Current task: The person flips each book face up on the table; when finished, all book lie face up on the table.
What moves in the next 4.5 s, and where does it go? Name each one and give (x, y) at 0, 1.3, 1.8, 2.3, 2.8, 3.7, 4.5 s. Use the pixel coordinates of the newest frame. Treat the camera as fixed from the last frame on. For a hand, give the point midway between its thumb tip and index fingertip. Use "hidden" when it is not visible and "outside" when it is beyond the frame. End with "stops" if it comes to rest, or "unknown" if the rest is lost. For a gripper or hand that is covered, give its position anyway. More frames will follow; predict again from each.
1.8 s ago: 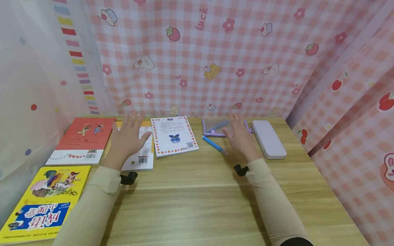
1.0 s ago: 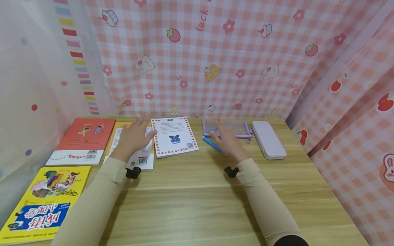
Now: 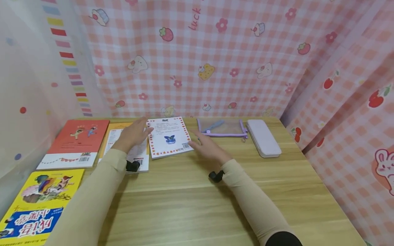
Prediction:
left hand: (152, 122) (153, 124) (152, 124) (150, 125) (150, 125) (148, 128) (131, 124)
right hand: (189, 135) (184, 142) (184, 141) unknown

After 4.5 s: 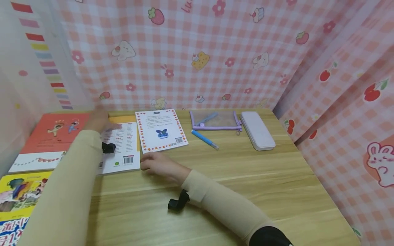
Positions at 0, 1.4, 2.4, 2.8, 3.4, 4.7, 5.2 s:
orange and white storybook with illustrated front cover: (115, 143) (112, 146) (109, 147) (110, 148) (105, 156) stops
left hand: (118, 118) (110, 126) (104, 121) unknown
right hand: (142, 161) (132, 160) (132, 164) (133, 164) (130, 150) (138, 126) (136, 124)

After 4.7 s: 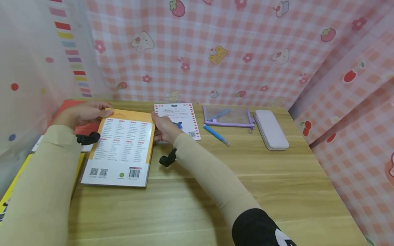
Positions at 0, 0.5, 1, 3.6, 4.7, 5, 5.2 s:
orange and white storybook with illustrated front cover: (121, 146) (121, 146) (122, 145) (137, 133) (140, 130) stops
left hand: (120, 114) (118, 113) (115, 111) (117, 142) (113, 152) stops
right hand: (152, 118) (150, 116) (150, 112) (160, 95) (166, 96) stops

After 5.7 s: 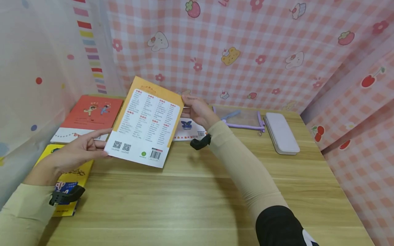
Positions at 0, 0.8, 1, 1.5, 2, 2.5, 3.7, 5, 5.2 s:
orange and white storybook with illustrated front cover: (147, 122) (138, 121) (136, 121) (136, 120) (135, 120) (135, 120) (137, 118) (140, 115) (139, 114)
left hand: (115, 140) (103, 135) (100, 134) (99, 133) (99, 130) (99, 129) (102, 128) (112, 120) (111, 117)
right hand: (180, 98) (176, 101) (176, 102) (176, 103) (176, 105) (177, 106) (178, 106) stops

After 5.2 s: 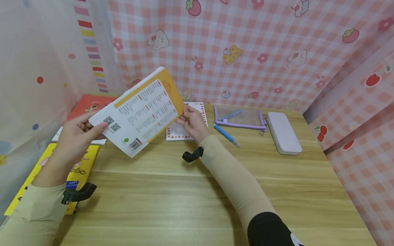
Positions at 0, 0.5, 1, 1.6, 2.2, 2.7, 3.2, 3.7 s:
orange and white storybook with illustrated front cover: (139, 113) (138, 115) (138, 118) (144, 125) (145, 126) (142, 125) (142, 125) hidden
left hand: (112, 117) (109, 116) (110, 118) (117, 123) stops
right hand: (182, 106) (180, 107) (179, 105) (179, 98) (178, 92) stops

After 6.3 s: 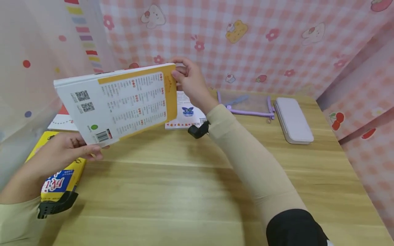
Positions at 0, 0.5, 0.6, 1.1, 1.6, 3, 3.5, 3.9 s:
orange and white storybook with illustrated front cover: hidden (124, 104) (124, 104) (130, 104) (132, 102) (137, 112) (137, 113) (136, 117)

